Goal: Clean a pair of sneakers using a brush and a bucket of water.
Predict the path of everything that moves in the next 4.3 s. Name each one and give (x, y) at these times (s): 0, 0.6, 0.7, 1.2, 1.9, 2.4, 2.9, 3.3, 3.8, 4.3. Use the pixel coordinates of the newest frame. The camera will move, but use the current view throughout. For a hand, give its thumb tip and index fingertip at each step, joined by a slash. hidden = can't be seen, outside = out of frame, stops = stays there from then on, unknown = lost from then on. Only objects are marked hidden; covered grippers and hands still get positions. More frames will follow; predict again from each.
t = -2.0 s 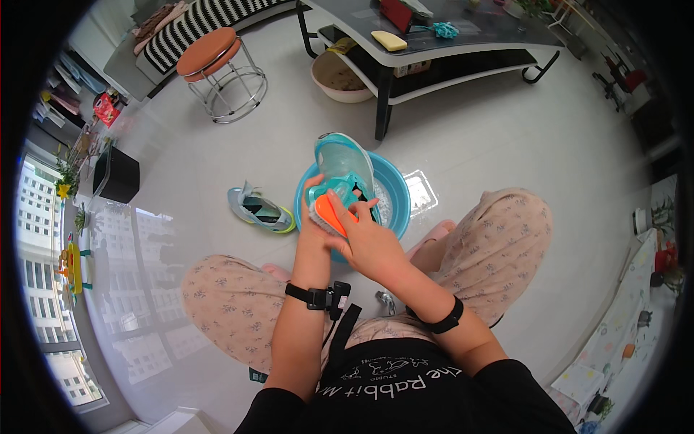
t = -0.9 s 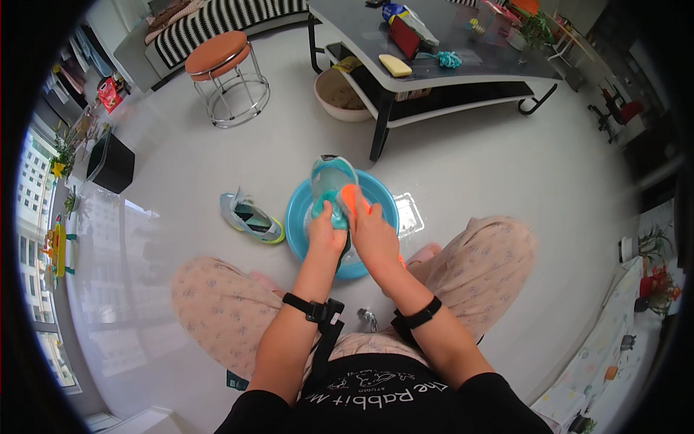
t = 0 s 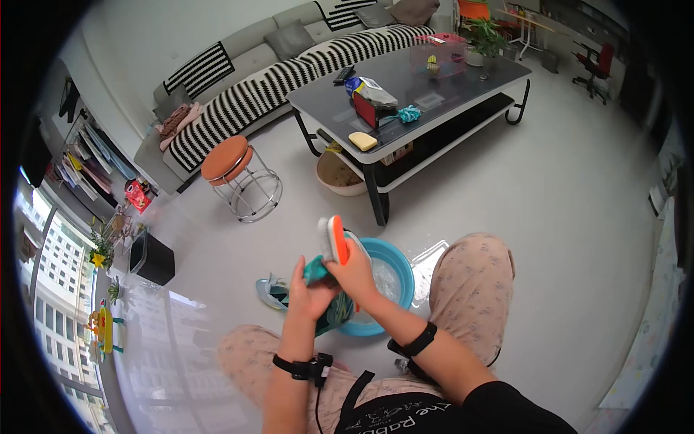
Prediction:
teal and gray sneaker: (331, 298) (324, 269) (328, 271) (332, 263) (322, 266) (334, 282) (330, 277) (332, 272) (327, 264) (330, 260)
orange and white scrub brush: (338, 247) (346, 232) (353, 231) (347, 221) (318, 235) (324, 230) (321, 238) (321, 233) (339, 239) (350, 229)
left hand: (301, 259)/(329, 253) (307, 240)/(306, 240) (314, 242)/(311, 243) (306, 239)/(313, 235) (306, 247)/(309, 240) (311, 250)/(315, 242) (303, 248)/(308, 240) (308, 247)/(314, 242) (305, 243)/(306, 243) (301, 241)/(313, 241)
right hand: (328, 261)/(335, 242) (323, 229)/(328, 226) (330, 225)/(336, 224) (329, 222)/(333, 207) (323, 249)/(312, 226) (326, 244)/(319, 222) (324, 251)/(317, 225) (318, 240)/(317, 207) (319, 241)/(325, 241) (332, 218)/(339, 219)

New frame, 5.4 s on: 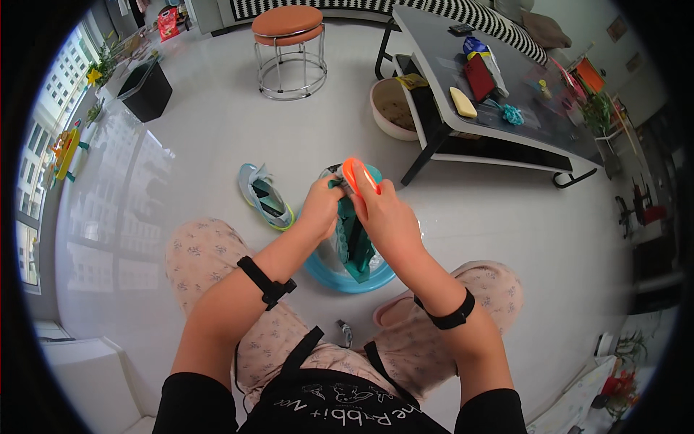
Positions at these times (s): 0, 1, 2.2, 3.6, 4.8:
orange and white scrub brush: (359, 180) (379, 168) (362, 180) (382, 166) (383, 164)
right hand: (358, 194)/(361, 163) (379, 180)/(386, 152) (365, 198)/(365, 164) (382, 185)/(386, 151) (385, 182)/(393, 148)

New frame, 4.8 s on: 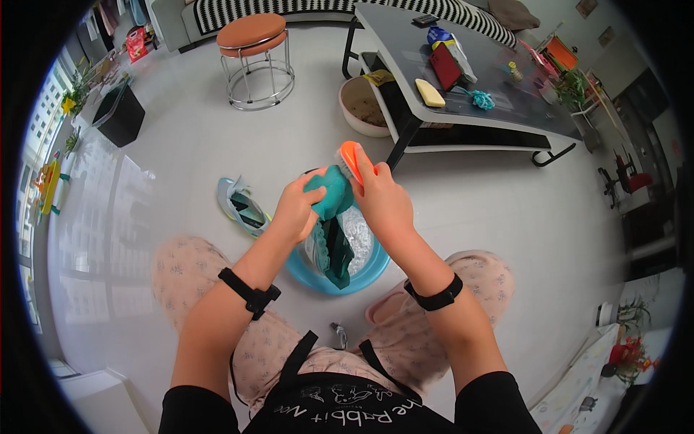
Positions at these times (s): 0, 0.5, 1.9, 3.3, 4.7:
teal and gray sneaker: (331, 228) (335, 215) (317, 207) (319, 243) (315, 242)
orange and white scrub brush: (354, 165) (369, 188) (418, 82) (301, 205) (316, 176)
yellow soap bar: (429, 93) (429, 93) hidden (316, 178) (340, 150)
left hand: (325, 188)/(331, 169) (319, 172)/(325, 161) (307, 167)/(315, 165) (321, 199)/(317, 172) (296, 159)/(305, 146)
right hand: (358, 182)/(362, 147) (343, 181)/(355, 186) (427, 100)/(427, 89) (323, 225)/(315, 161) (326, 201)/(339, 139)

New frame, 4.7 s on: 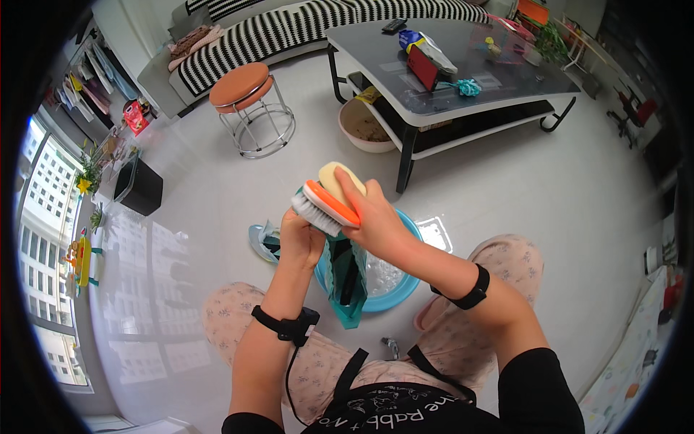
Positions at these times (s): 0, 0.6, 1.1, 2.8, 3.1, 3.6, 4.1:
teal and gray sneaker: (343, 266) (333, 229) (327, 229) (341, 266) stops
orange and white scrub brush: (329, 208) (408, 117) (426, 93) (360, 220) (352, 218) (366, 206) (354, 218)
yellow soap bar: (340, 181) hidden hidden (424, 100) stops
left hand: (307, 198)/(313, 184) (292, 193)/(299, 182) (291, 198)/(296, 185) (333, 221)/(340, 208) (327, 218)/(334, 204) (336, 222)/(344, 209) (330, 220)/(338, 208)
right hand: (344, 227)/(339, 170) (400, 133)/(418, 102) (422, 113)/(422, 93) (362, 223)/(357, 194) (356, 228)/(347, 199) (366, 217)/(364, 185) (358, 225)/(349, 198)

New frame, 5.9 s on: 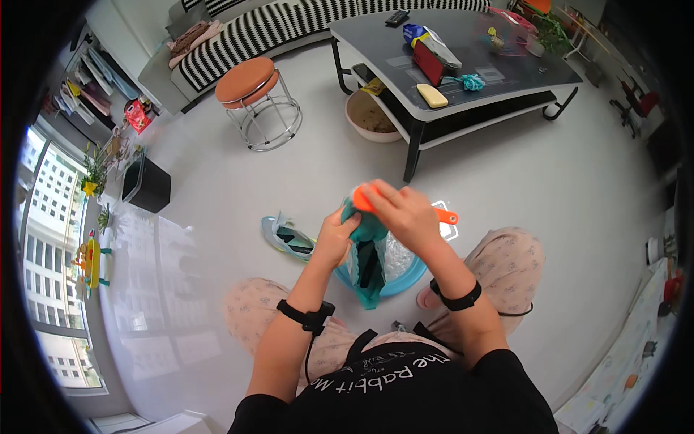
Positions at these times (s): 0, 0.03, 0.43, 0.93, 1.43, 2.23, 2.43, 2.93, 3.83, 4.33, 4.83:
teal and gray sneaker: (365, 250) (365, 254) (354, 261) (356, 255) (359, 242) (355, 250) (353, 253) (355, 240) (351, 228) (350, 198) (359, 212)
orange and white scrub brush: (376, 202) (370, 208) (361, 217) (365, 215) (377, 199) (366, 213) (364, 215) (383, 225) (375, 209) (357, 235) (351, 242)
left hand: (360, 216)/(366, 204) (359, 217)/(365, 204) (351, 218)/(357, 208) (345, 215)/(351, 202) (347, 214)/(353, 202) (341, 215)/(347, 200) (340, 215)/(345, 200) (335, 212)/(341, 200) (343, 217)/(351, 238) (325, 206)/(342, 209) (327, 215)/(342, 212)
right hand: (383, 211)/(365, 191) (381, 213)/(362, 194) (370, 221)/(354, 204) (376, 221)/(357, 201) (386, 208)/(374, 185) (373, 221)/(363, 198) (369, 224)/(361, 200) (365, 220)/(372, 217) (364, 221)/(383, 182) (350, 242)/(348, 211) (347, 242)/(347, 212)

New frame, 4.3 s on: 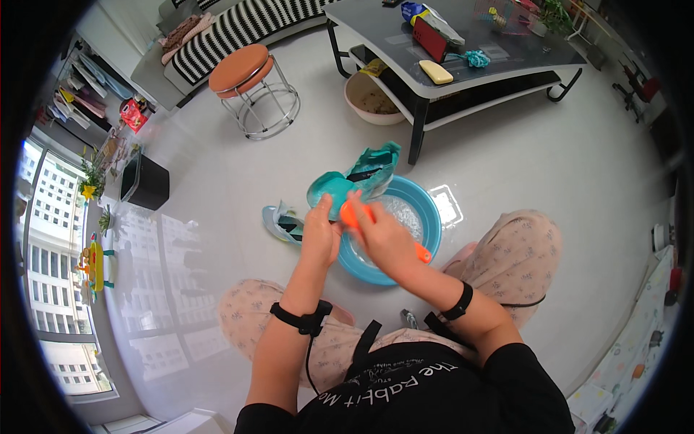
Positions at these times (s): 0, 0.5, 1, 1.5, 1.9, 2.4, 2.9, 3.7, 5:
teal and gray sneaker: (354, 182) (364, 197) (346, 195) (363, 197) (345, 194) (360, 195) (354, 199) (364, 196) (344, 216)
orange and white scrub brush: (363, 221) (357, 230) (372, 200) (359, 226) (365, 210) (358, 223) (389, 188) (363, 216) (373, 208)
left hand: (327, 192)/(346, 194) (330, 202)/(346, 198) (330, 194)/(350, 189) (330, 201)/(345, 197) (328, 199)/(345, 196) (326, 199)/(344, 196) (328, 195)/(348, 191) (330, 201)/(348, 198) (346, 213)/(349, 200)
right hand: (356, 229)/(352, 196) (353, 229)/(351, 197) (364, 206)/(365, 174) (355, 229)/(347, 202) (362, 216)/(355, 184) (354, 231)/(346, 198) (382, 193)/(384, 160) (355, 224)/(350, 192) (366, 218)/(368, 179)

